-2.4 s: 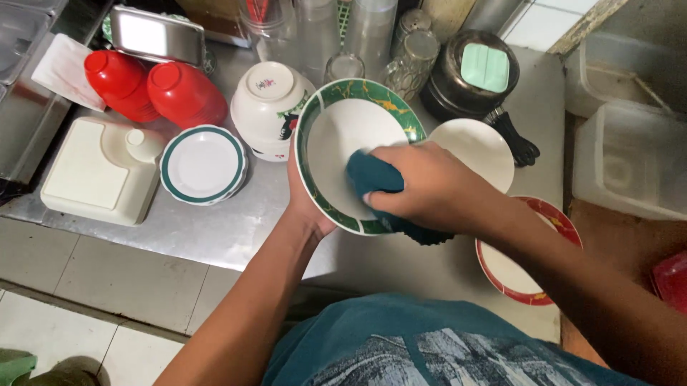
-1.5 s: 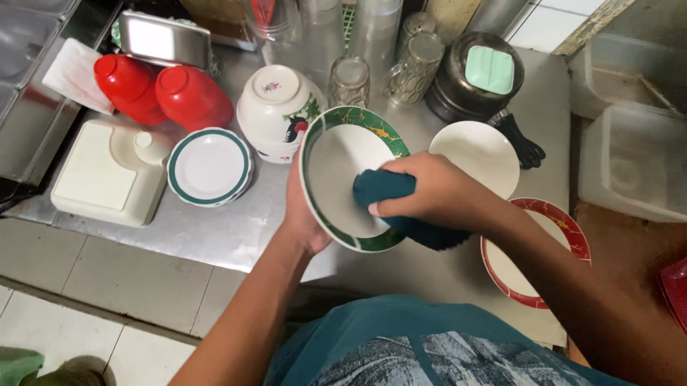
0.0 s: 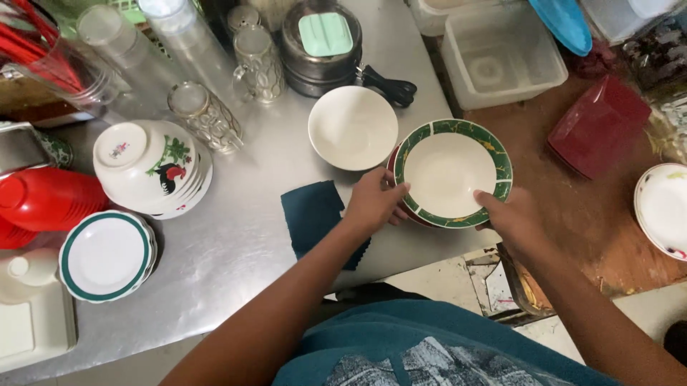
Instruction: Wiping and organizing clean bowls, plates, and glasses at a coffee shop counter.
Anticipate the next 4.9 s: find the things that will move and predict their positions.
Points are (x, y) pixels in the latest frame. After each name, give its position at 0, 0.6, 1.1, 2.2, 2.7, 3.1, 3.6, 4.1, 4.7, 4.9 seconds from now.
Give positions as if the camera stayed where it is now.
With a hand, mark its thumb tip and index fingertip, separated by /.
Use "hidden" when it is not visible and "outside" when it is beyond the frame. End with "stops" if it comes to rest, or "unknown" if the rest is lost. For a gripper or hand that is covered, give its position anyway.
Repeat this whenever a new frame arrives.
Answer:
green-rimmed bowl: (452, 174) (441, 175) (441, 175) (372, 170) (359, 158) (323, 142) (301, 120) stops
plain white bowl: (353, 128) (353, 128) (354, 124) (356, 149) (357, 152) (320, 136) (298, 114) stops
left hand: (407, 185)/(399, 185) (402, 194)/(390, 197) (345, 151)/(323, 146) (315, 168)/(300, 132) (323, 167)/(312, 185) (287, 157)/(290, 166) (260, 130)/(267, 147) (301, 231)/(296, 235) (329, 224)/(330, 222) (394, 196)/(395, 195)
right hand: (477, 191)/(474, 193) (469, 188)/(493, 180) (462, 193)/(462, 191) (405, 142)/(387, 154) (386, 167)/(385, 156) (346, 153)/(346, 137) (323, 127)/(327, 115) (349, 201)/(344, 198) (447, 212)/(436, 211) (536, 185)/(519, 188)

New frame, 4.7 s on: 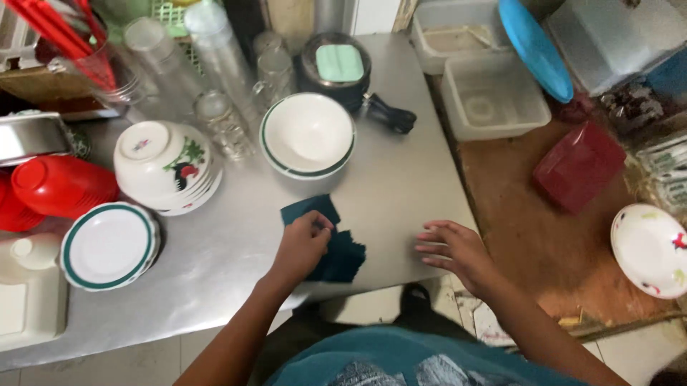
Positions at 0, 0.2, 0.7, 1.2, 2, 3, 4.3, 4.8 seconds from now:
red rectangular dish: (580, 166) (580, 166) (580, 166) (572, 161) (456, 206) (359, 215) (341, 231) (332, 227)
white rooster plate: (651, 250) (651, 250) (651, 250) (651, 250) (651, 250) (653, 248) (426, 208) (424, 207)
left hand: (326, 233)/(327, 232) (388, 212)/(389, 212) (526, 248)/(525, 249) (516, 251)/(513, 252) (444, 236)/(437, 230) (345, 237)/(340, 239) (339, 261)/(319, 263) (339, 257)/(315, 259)
right hand: (436, 230)/(425, 230) (517, 213)/(503, 216) (579, 195)/(574, 202) (559, 186)/(558, 187) (488, 229)/(476, 219) (677, 290)/(655, 299) (466, 217)/(463, 212) outside

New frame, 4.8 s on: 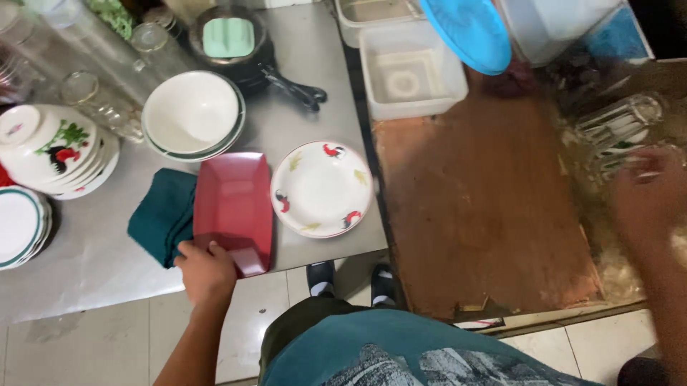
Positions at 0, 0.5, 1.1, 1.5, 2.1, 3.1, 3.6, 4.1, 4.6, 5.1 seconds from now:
red rectangular dish: (233, 212) (230, 212) (236, 215) (236, 220) (236, 220) (252, 228) stops
tall clear faceted glass: (633, 163) (642, 166) (421, 138) (278, 124) (266, 115) (284, 109) stops
tall clear faceted glass: (620, 120) (620, 120) (620, 120) (620, 120) (620, 120) (620, 120) (652, 101) (641, 152) (284, 191) outside
tall clear faceted glass: (683, 193) (683, 193) (683, 193) (683, 193) (683, 193) (683, 193) (657, 198) (680, 195) (455, 162) (98, 169)
left hand: (216, 244)/(193, 245) (212, 245)/(187, 250) (214, 249)/(186, 253) (210, 258)/(191, 250) (203, 260)/(188, 250) (439, 158)/(433, 136) outside outside/(685, 97) (292, 192)/(205, 149) outside
right hand: (596, 176)/(602, 171) (641, 171)/(666, 153) (421, 142)/(442, 114) (270, 135)/(280, 91) (244, 126)/(245, 82) (656, 172)/(654, 162) outside outside (490, 183)/(511, 138) (30, 190)/(40, 139)

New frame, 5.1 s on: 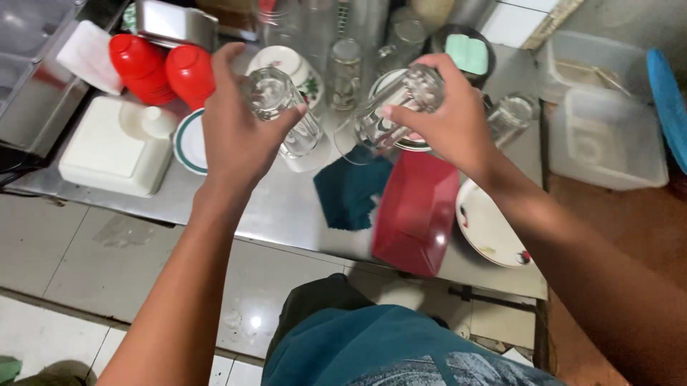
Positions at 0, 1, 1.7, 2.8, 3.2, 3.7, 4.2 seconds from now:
tall clear faceted glass: (284, 110) (292, 131) (270, 130) stops
tall clear faceted glass: (391, 114) (339, 119) (327, 113) stops
white cup with green pattern: outside outside outside outside outside outside (671, 261)
left hand: (304, 109)/(245, 46) (296, 135)/(257, 74) (422, 194)/(414, 165) outside outside outside (664, 249)/outside
right hand: (390, 110)/(415, 72) (325, 131)/(323, 74) (564, 250)/(562, 228) outside outside outside outside

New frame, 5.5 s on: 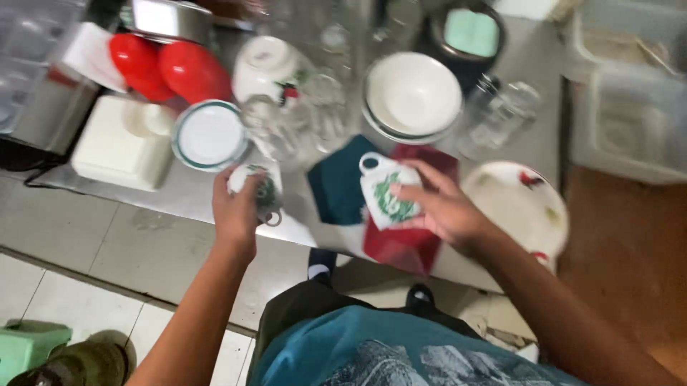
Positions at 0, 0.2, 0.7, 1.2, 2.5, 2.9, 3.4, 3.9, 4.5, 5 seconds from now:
dark teal cloth: (338, 182) (338, 182) (338, 182) (338, 182) (338, 182) (338, 182) (339, 176) (339, 170) (348, 169) (351, 140)
red rectangular dish: (413, 220) (413, 220) (413, 220) (413, 220) (412, 204) (424, 227) (330, 184) (238, 175) (242, 172) (377, 149)
white cup with green pattern: (255, 191) (214, 173) (223, 169) (230, 165) (237, 173) stops
white cup with green pattern: (390, 193) (303, 200) (268, 178) (276, 180) stops
left hand: (260, 172)/(245, 163) (234, 171)/(196, 149) (234, 184)/(204, 146) (233, 180)/(206, 142) (345, 222)/(342, 200) (373, 218)/(394, 215) (286, 134)/(359, 138) (162, 132)/(236, 122) (170, 124)/(236, 110) (307, 72)/(384, 83)
right hand: (399, 182)/(389, 165) (292, 202)/(303, 170) (237, 193)/(265, 157) (245, 199)/(270, 155) (428, 253)/(435, 269) (460, 277)/(450, 283) (383, 214)/(377, 231) (332, 176)/(347, 141) (347, 164)/(357, 143) (376, 122)/(399, 55)

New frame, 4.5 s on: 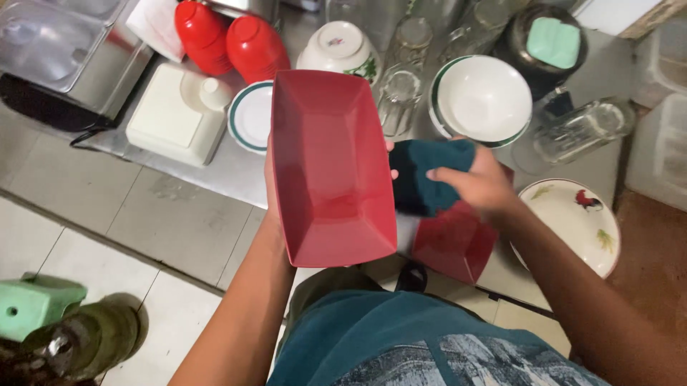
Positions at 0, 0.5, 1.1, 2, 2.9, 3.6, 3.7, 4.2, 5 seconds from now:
dark teal cloth: (429, 175) (467, 152) (491, 194) (524, 133) (503, 177) (498, 187) (525, 160) (527, 126) (505, 139)
red rectangular dish: (333, 168) (487, 159) (515, 138) (502, 166) (521, 144) (528, 143) (526, 131) (512, 159) (508, 149)
left hand: (287, 115)/(357, 107) (430, 74)/(510, 94) (467, 71)/(544, 93) (469, 96)/(523, 100) (483, 67)/(560, 86) (476, 66)/(560, 80) (483, 63)/(558, 77) (480, 68)/(543, 84) (476, 70)/(534, 78)
right hand: (435, 170)/(445, 150) (510, 138)/(546, 69) (509, 182)/(499, 133) (502, 167)/(501, 104) (519, 191)/(517, 122) (506, 212)/(496, 127) (515, 198)/(511, 116) (498, 162)/(511, 90) (502, 171)/(500, 90)

